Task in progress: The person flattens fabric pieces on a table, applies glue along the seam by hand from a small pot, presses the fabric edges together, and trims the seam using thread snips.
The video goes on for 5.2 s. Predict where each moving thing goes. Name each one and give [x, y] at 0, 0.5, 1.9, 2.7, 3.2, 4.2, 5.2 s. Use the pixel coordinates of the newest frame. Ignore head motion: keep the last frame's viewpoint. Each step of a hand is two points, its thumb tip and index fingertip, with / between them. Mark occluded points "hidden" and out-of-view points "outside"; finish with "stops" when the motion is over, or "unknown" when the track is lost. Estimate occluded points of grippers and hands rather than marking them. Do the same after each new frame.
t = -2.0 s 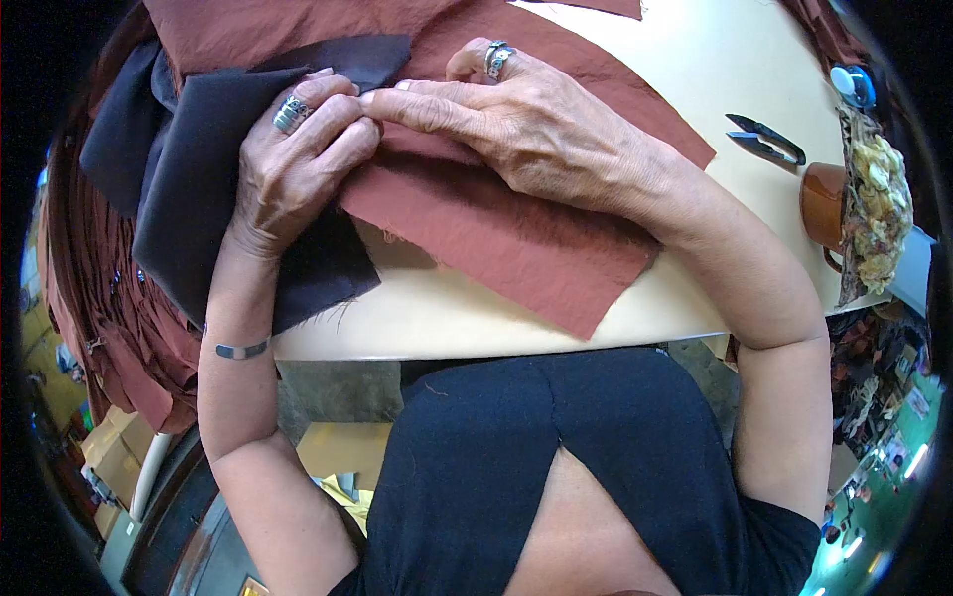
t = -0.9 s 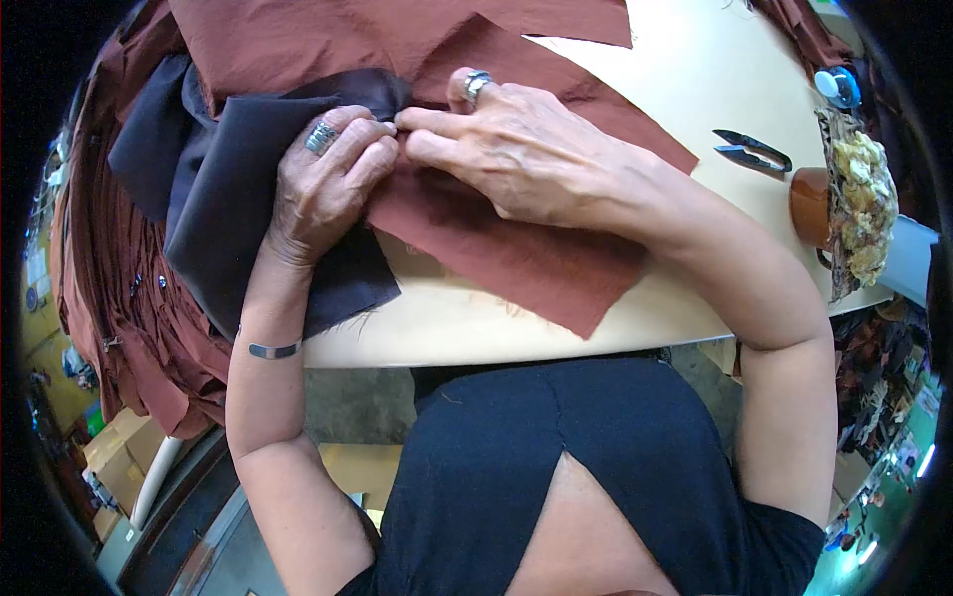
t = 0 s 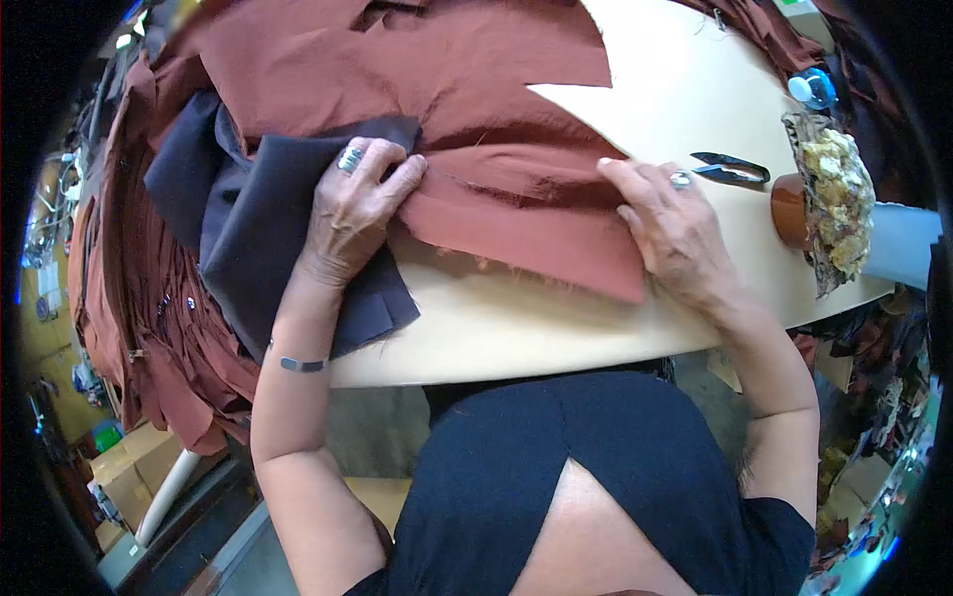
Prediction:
rust-red garment piece with dark lining: [410, 142] [294, 78] [356, 50] [358, 53] [364, 49] [364, 57] [366, 63]
left hand: [400, 181]/[418, 160] [347, 124]/[347, 88] [479, 141]/[453, 82] [465, 156]/[454, 109] [462, 147]/[457, 118] [480, 140]/[474, 120] [463, 141]/[446, 98]
right hand: [631, 217]/[603, 166] [505, 11]/outside [496, 91]/[479, 4] [490, 107]/[469, 22] [499, 127]/[466, 9] [510, 135]/[460, 42] [490, 105]/[461, 53]

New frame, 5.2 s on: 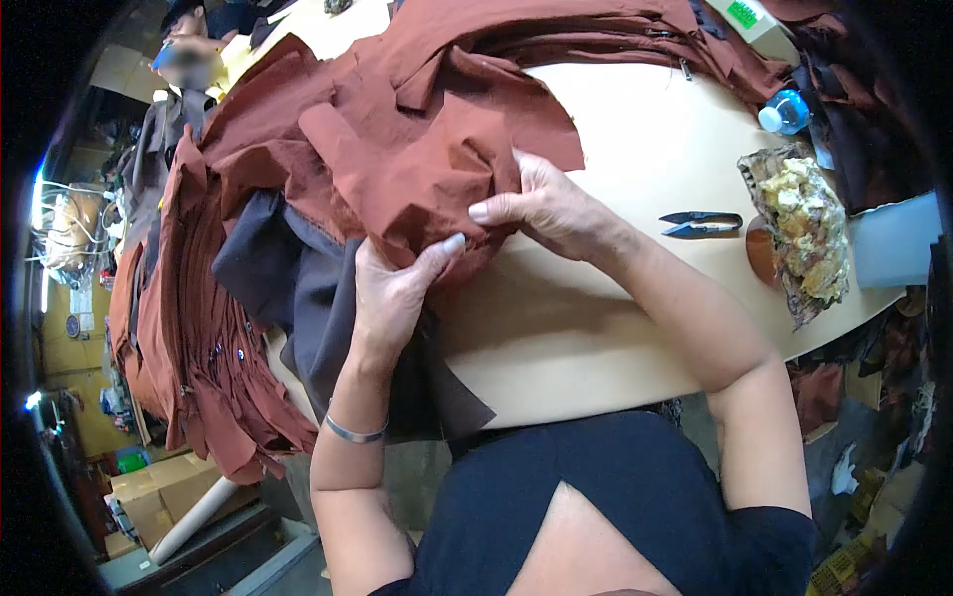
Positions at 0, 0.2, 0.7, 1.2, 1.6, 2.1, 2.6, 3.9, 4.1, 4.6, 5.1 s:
rust-red garment piece with dark lining: [380, 186] [380, 187] [396, 189] [381, 197] [380, 207] [391, 249] [406, 243] [381, 280] [374, 280] [366, 227] [444, 254]
left hand: [454, 245]/[441, 210] [446, 234]/[439, 204] [452, 258]/[439, 215] [444, 261]/[431, 215] [469, 276]/[449, 228] [469, 353]/[461, 301] [441, 314]/[437, 288] [519, 404]/[541, 359] [518, 410]/[532, 365] [392, 369]/[410, 342] [236, 278]/[249, 250]
right hand: [471, 215]/[451, 167] [470, 209]/[453, 165] [474, 223]/[453, 174] [467, 217]/[449, 175] [492, 191]/[484, 136] [465, 157]/[454, 117] [511, 147]/[481, 93] [396, 212]/[336, 179] [287, 192]/[247, 142] outside [609, 162]/[618, 105]

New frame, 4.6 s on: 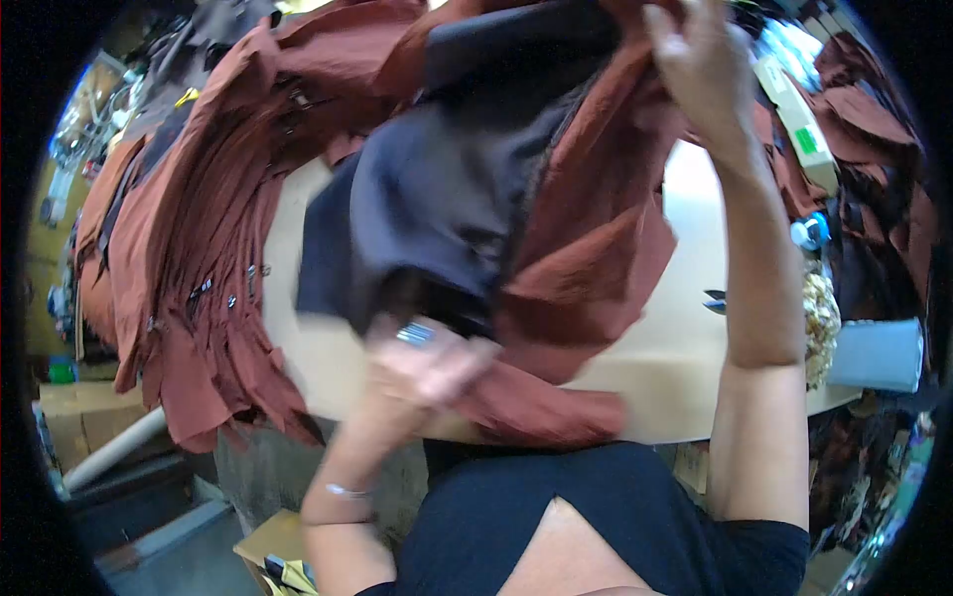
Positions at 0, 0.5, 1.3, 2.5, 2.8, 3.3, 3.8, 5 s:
rust-red garment piece with dark lining: [514, 216] [487, 260] [518, 254] [508, 319] [488, 280] [461, 276] [493, 174] [459, 188]
left hand: [450, 368]/[482, 345] [285, 209]/[312, 181] [508, 295]/[513, 288] [391, 290]/[393, 285] [459, 336]/[461, 293] [273, 354]/[274, 336] [459, 211]/[474, 150] [331, 180]/[341, 157]
right hand: [651, 12]/outside [712, 242]/[735, 203] [734, 245]/[758, 188] [676, 399]/[674, 365] [655, 358]/[648, 320] [581, 387]/[537, 333] [627, 188]/[651, 112] [663, 215]/[654, 128]

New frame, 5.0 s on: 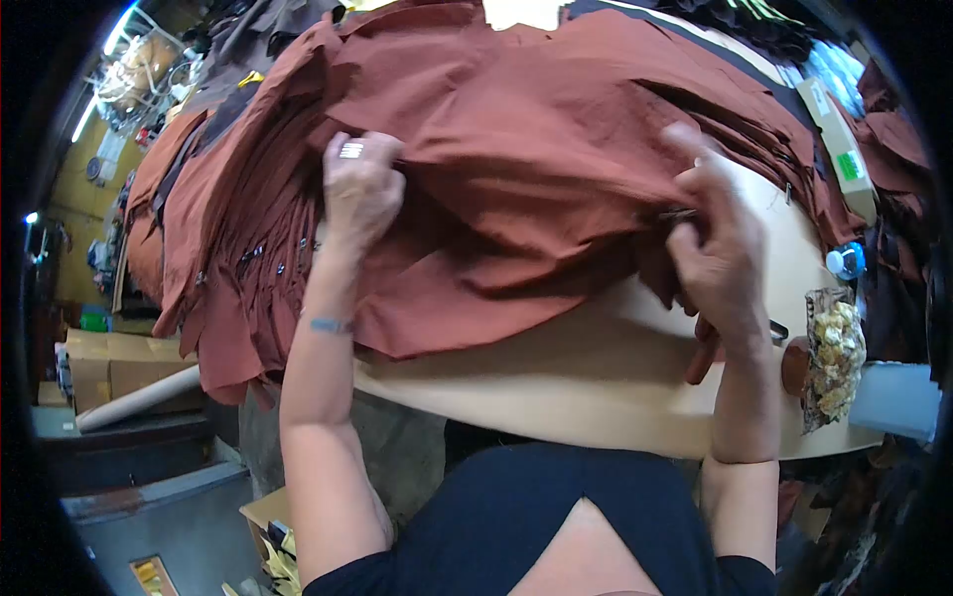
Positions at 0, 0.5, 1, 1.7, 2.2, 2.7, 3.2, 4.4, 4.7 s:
rust-red garment piece with dark lining: [506, 186] [393, 249] [78, 175] [311, 169] stops
rust-red garment piece with dark lining: [700, 74] [700, 74] [700, 74] [700, 74] [700, 74] [725, 95] [566, 144] [591, 214] [595, 225]
left hand: [385, 167]/[396, 147] [300, 310]/[313, 247] unknown
right hand: [688, 222]/[676, 136] [678, 61]/outside outside [427, 134]/[429, 100] [684, 273]/[690, 287] [697, 294]/[711, 303] [705, 285]/[721, 304] [668, 397]/[678, 373] [666, 393]/[676, 373]

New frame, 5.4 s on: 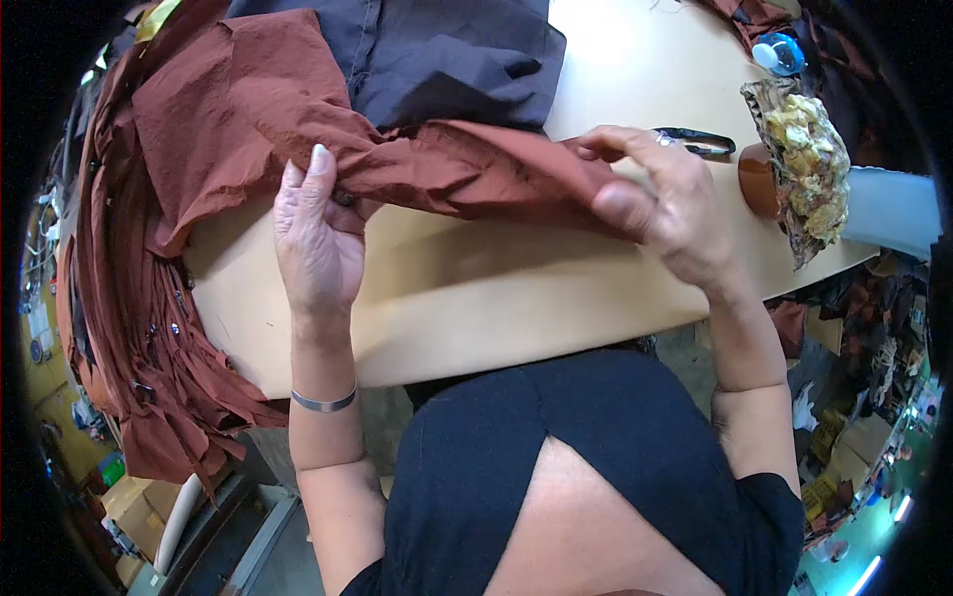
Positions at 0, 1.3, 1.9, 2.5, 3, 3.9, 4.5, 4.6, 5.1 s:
rust-red garment piece with dark lining: [380, 119] [412, 124] [399, 131] [418, 136] [417, 115] [417, 113] [419, 103] stops
glue-encrusted cardboard lid: [800, 164] [800, 164] [800, 164] [800, 164] [800, 164] [802, 148] [771, 99] [778, 104] [778, 104]
left hand: [308, 166]/[317, 126] [331, 135]/[300, 98] [511, 86]/[501, 55] [446, 34]/[448, 1] [477, 164]/[485, 138] [475, 152]/[494, 128] [480, 149]/[496, 122] [478, 149]/[494, 125] [477, 150]/[493, 96]
right hand: [579, 193]/[598, 160] [547, 132]/[521, 60] [536, 247]/[509, 213] [541, 229]/[503, 200] [510, 51]/outside [814, 144]/[848, 98] [811, 92]/[830, 50] [849, 156]/[870, 129] [769, 227]/[793, 188]

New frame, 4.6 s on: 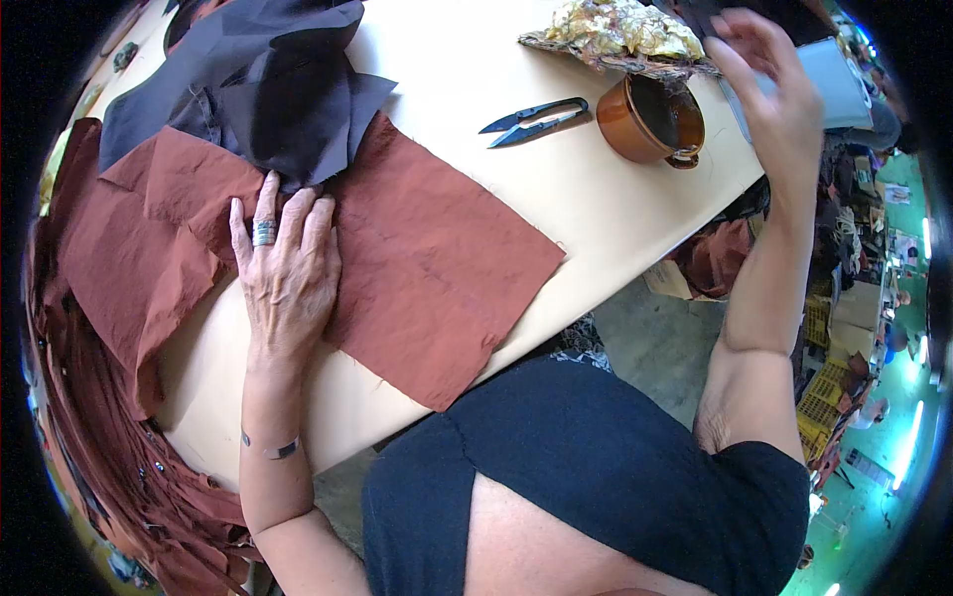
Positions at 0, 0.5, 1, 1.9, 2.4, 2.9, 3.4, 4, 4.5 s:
left hand: [320, 226]/[325, 198] [321, 227]/[312, 172] [324, 223]/[291, 162] [319, 225]/[290, 161] [296, 204]/[296, 160] stops
right hand: [709, 54]/[727, 12] [654, 167]/[667, 115] [675, 188]/[683, 153] [352, 184]/[312, 186] [387, 218]/[355, 223] [434, 271]/[401, 261] [675, 168]/[687, 112] [655, 185]/[660, 165] [470, 280]/[440, 290]

